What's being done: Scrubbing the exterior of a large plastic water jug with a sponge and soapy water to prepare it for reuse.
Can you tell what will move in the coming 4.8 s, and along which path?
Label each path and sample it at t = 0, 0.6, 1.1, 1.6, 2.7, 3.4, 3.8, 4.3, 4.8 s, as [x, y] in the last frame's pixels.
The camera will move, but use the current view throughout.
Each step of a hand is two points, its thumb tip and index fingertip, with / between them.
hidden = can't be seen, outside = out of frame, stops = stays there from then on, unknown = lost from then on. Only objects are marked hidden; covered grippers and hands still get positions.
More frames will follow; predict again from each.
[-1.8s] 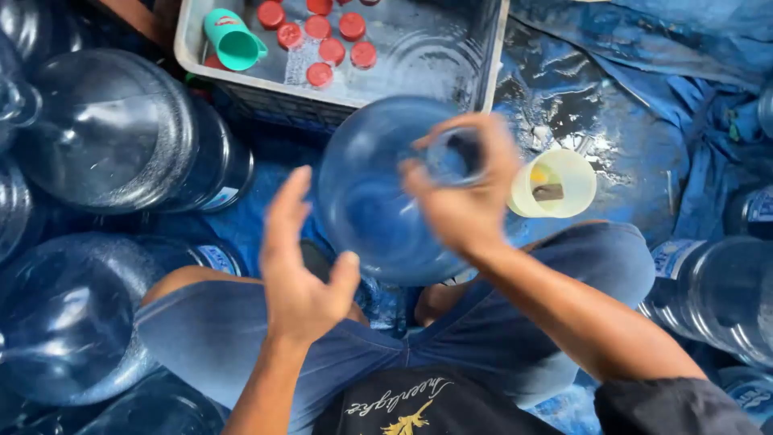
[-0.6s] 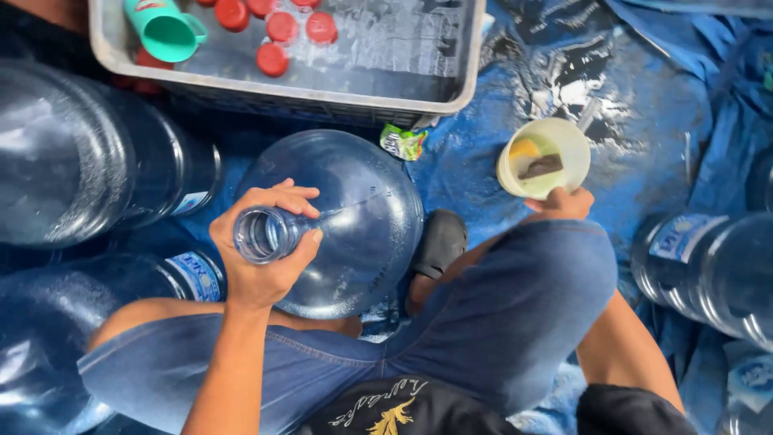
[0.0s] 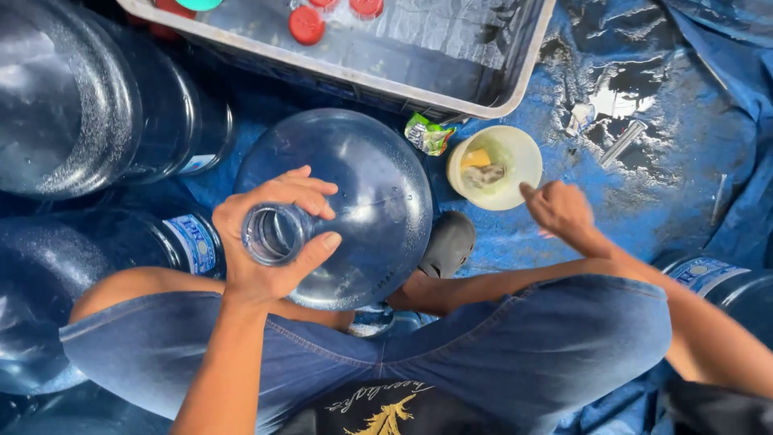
large clear blue water jug: [333, 209] [320, 215] [316, 204] [292, 219] [292, 215] [289, 206] [297, 197] [292, 211] [300, 221]
dark brown scrubbing sponge: [486, 175] [497, 164] [507, 155] [331, 256] [341, 249] [377, 238] [341, 270] [388, 248] [396, 191]
left hand: [342, 229]/[319, 219] [321, 231]/[311, 208] [313, 170]/[288, 161] [277, 170]/[257, 161] [281, 168]/[264, 156] [258, 151]/[240, 146] [241, 132]/[219, 129] [254, 157]/[234, 157] [275, 177]/[252, 170]
right hand: [526, 186]/[539, 217] [488, 183]/[493, 164] [501, 167]/[500, 156] [337, 291]/[308, 267] [352, 294]/[324, 256] [366, 261]/[363, 248] [344, 288]/[328, 283] [382, 273]/[381, 255] [396, 225]/[392, 199]

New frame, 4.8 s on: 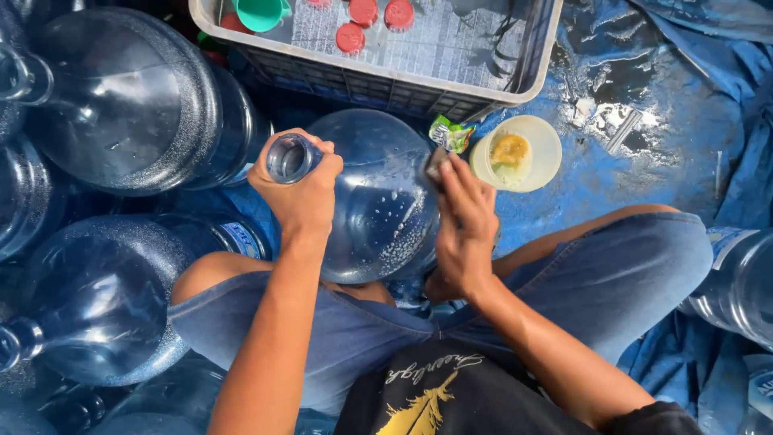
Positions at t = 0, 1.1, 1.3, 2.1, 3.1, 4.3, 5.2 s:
large clear blue water jug: [359, 196] [376, 206] [375, 206] [364, 195] [367, 195] [376, 198] [373, 206]
dark brown scrubbing sponge: [437, 166] [426, 194] [426, 188] [451, 173] [389, 232] [402, 191] [438, 154]
left hand: [335, 160]/[320, 151] [373, 196]/[366, 189] [371, 196]/[362, 187] [346, 174]/[331, 165] [349, 174]/[338, 162] [387, 180]/[374, 122] [385, 183]/[368, 141]
right hand: [441, 193]/[442, 164] [455, 220]/[425, 188] [463, 212]/[426, 185] [452, 194]/[458, 168] [426, 260]/[384, 234] [401, 226]/[399, 180] [450, 191]/[428, 153]

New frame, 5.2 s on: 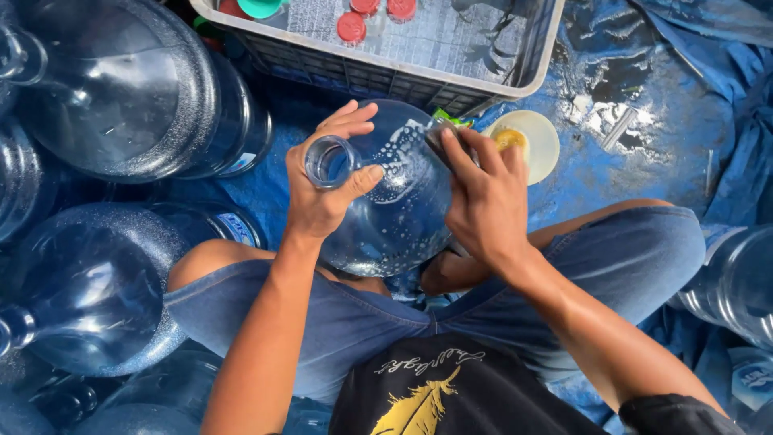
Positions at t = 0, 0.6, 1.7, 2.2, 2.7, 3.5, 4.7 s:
large clear blue water jug: [378, 190] [365, 180] [367, 186] [376, 193] [388, 194] [389, 200] [363, 185]
dark brown scrubbing sponge: [442, 140] [449, 176] [439, 174] [408, 174] [424, 162] [395, 143] [430, 209]
left hand: [390, 167]/[373, 125] [342, 137]/[318, 122] [342, 154]/[323, 135] [378, 191]/[363, 172] [392, 195]/[399, 138] [388, 203]/[369, 89] [343, 144]/[331, 130]
right hand: [453, 178]/[433, 139] [458, 203]/[454, 168] [457, 205]/[441, 173] [457, 203]/[406, 168] [431, 191]/[424, 147] [422, 172]/[396, 134] [432, 238]/[432, 211]

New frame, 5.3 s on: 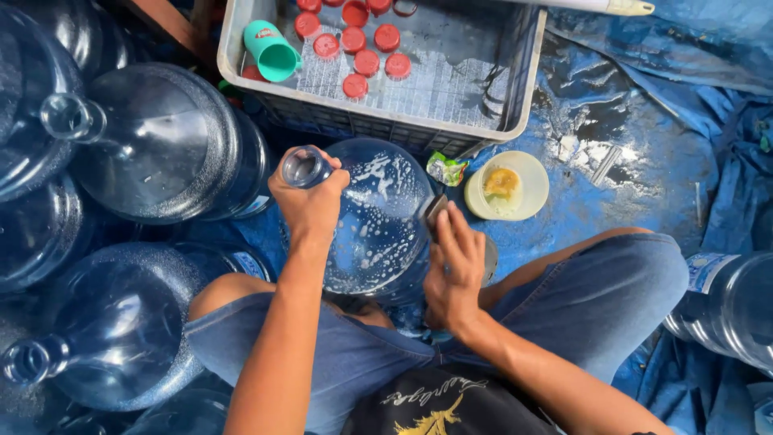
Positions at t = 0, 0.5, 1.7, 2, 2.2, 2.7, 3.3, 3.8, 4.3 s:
large clear blue water jug: [365, 217] [367, 220] [370, 229] [378, 228] [377, 231] [370, 229] [370, 230] [362, 224] [368, 235]
dark brown scrubbing sponge: [436, 213] [405, 268] [396, 233] [402, 269] [443, 195] [425, 219] [447, 217] [421, 232] [392, 218]
left hand: [341, 177]/[330, 165] [340, 182]/[326, 170] [357, 201]/[346, 185] [352, 198]/[337, 181] [354, 201]/[338, 185] [354, 213]/[334, 193] [352, 213]/[334, 193] [350, 207]/[331, 189] [365, 221]/[363, 193]
right hand: [437, 241]/[439, 214] [419, 285]/[402, 270] [436, 263]/[393, 233] [433, 290]/[398, 271] [449, 223]/[450, 187] [441, 245]/[429, 219] [446, 243]/[453, 212] [430, 259]/[424, 229] [427, 252]/[391, 213]

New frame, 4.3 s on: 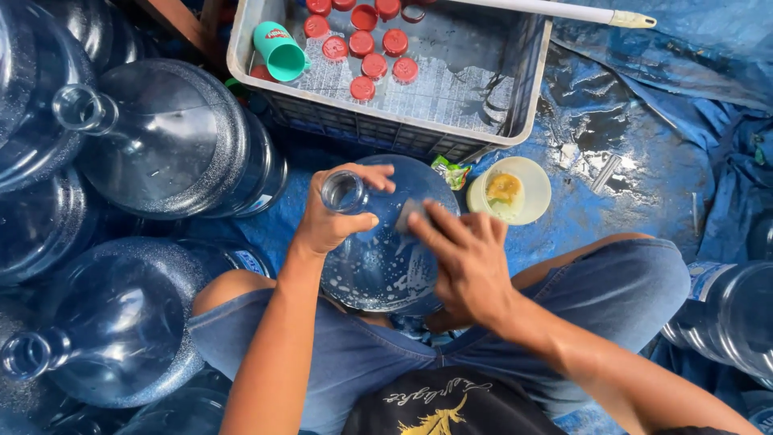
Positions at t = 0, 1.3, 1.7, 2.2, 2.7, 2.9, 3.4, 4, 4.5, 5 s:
large clear blue water jug: [386, 233] [396, 242] [395, 237] [398, 236] [402, 243] [396, 230] [394, 227] [391, 226] [392, 227] [391, 233]
dark brown scrubbing sponge: [409, 217] [402, 161] [442, 168] [445, 221] [440, 270] [467, 213] [445, 250] [454, 189] [393, 249] [405, 200]
left hand: [384, 219]/[383, 191] [390, 219]/[364, 123] [391, 217]/[360, 124] [381, 209]/[350, 155] [377, 203]/[366, 195] [374, 189]/[363, 180] [368, 183]/[356, 171] [373, 184]/[361, 172] [374, 188]/[364, 177] [374, 190]/[365, 179]
right hand: [443, 252]/[409, 212] [430, 192]/[400, 153] [463, 201]/[443, 161] [462, 255]/[445, 224] [449, 289]/[440, 272] [470, 244]/[470, 216] [445, 272]/[449, 252] [466, 226]/[455, 190] [437, 270]/[386, 245] [444, 224]/[400, 192]

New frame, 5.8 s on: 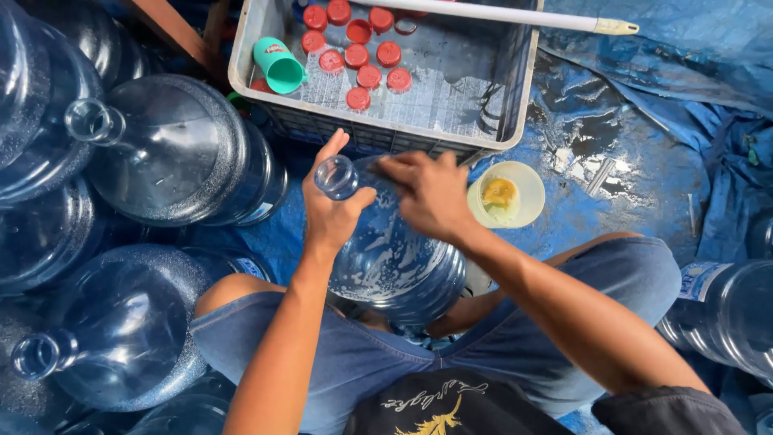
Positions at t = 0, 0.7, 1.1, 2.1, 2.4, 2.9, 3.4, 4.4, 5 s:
large clear blue water jug: [391, 239] [387, 237] [382, 232] [382, 222] [378, 223] [376, 214] [376, 217] [384, 229] [381, 230]
dark brown scrubbing sponge: [382, 168] [385, 169] [435, 197] [411, 235] [440, 186] [424, 216] [439, 182] [437, 184] [431, 230]
left hand: [370, 191]/[342, 131] [368, 192]/[335, 132] [349, 181]/[299, 142] [347, 186]/[326, 170] [347, 189]/[326, 172] [344, 181]/[324, 166] [344, 183]/[322, 169] [360, 204]/[342, 184] [359, 210]/[343, 188]
right hand: [403, 190]/[379, 162] [416, 197]/[379, 164] [448, 229]/[432, 195] [431, 261]/[413, 240] [446, 217]/[441, 185] [436, 242]/[426, 218] [446, 210]/[442, 181] [453, 214]/[441, 181] [443, 257]/[433, 231]

